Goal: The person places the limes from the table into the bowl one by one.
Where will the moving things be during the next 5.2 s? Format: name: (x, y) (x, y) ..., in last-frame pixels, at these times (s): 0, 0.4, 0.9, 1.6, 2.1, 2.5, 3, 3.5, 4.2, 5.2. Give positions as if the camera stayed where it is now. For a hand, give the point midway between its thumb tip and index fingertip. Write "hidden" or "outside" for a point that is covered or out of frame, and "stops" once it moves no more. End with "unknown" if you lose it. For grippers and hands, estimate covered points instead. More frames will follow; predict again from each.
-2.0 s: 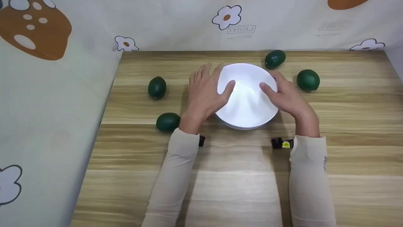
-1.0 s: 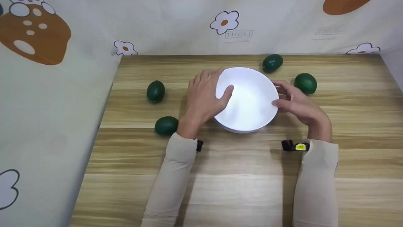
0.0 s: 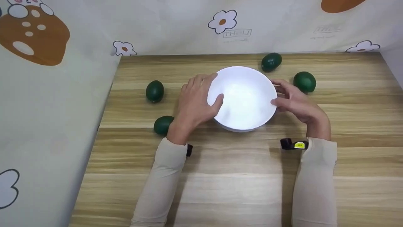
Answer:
dark green lime: (164, 125) (164, 125) (164, 125) (164, 125) (164, 125) (164, 125) (164, 125) (164, 125) (176, 123) (178, 118)
left hand: (217, 86) (211, 89) (199, 92) (188, 105) (183, 111) (178, 117) (178, 120) (174, 124) (169, 126) (171, 122)

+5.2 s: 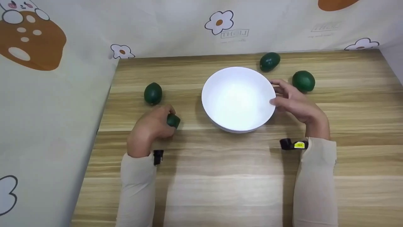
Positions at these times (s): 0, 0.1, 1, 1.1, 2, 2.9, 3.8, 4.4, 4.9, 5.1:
dark green lime: (172, 121) (173, 121) (176, 113) (176, 112) (181, 109) (185, 106) (187, 98) (191, 95) (194, 93) (195, 91)
left hand: (169, 125) (170, 124) (177, 114) (177, 114) (182, 109) (187, 105) (190, 97) (193, 94) (196, 92) (197, 90)

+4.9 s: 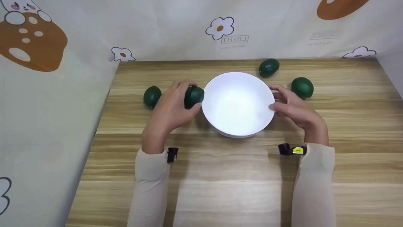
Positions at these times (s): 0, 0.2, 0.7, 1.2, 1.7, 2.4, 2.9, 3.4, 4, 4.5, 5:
dark green lime: (193, 97) (195, 96) (198, 93) (206, 91) (207, 90) (215, 87) (221, 87) (223, 85) (224, 84) stops
left hand: (196, 96) (197, 95) (200, 92) (208, 91) (210, 90) (218, 87) (222, 87) (225, 85) (225, 84) (227, 83) (229, 84)

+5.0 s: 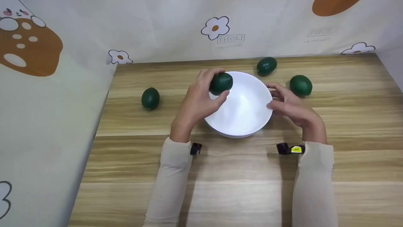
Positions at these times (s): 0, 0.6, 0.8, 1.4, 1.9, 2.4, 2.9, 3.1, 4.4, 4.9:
dark green lime: (220, 84) (223, 83) (223, 84) (225, 89) (229, 112) stops
left hand: (225, 84) (227, 84) (227, 85) (229, 88) (228, 85) (225, 84) (222, 84) (219, 83) (206, 81) (203, 80)

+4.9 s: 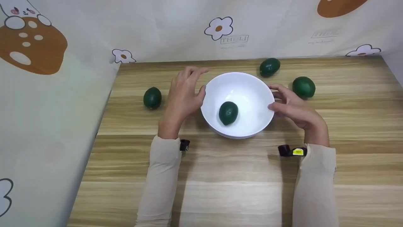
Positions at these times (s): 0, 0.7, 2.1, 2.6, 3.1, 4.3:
left hand: (205, 80) (198, 80) (183, 79) (179, 79) (174, 79) (162, 82)

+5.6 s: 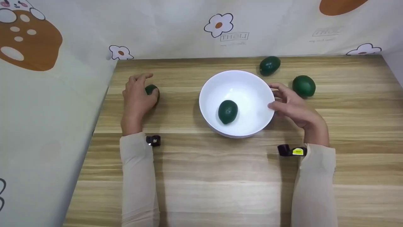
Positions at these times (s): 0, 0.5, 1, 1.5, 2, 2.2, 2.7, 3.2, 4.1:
dark green lime: (152, 93) (152, 93) (152, 93) (152, 93) (154, 92) (155, 91) (158, 91) (160, 89) (160, 86)
left hand: (152, 84) (154, 89) (154, 92) (154, 92) (155, 90) (156, 90) (159, 89) (160, 87) (161, 83)

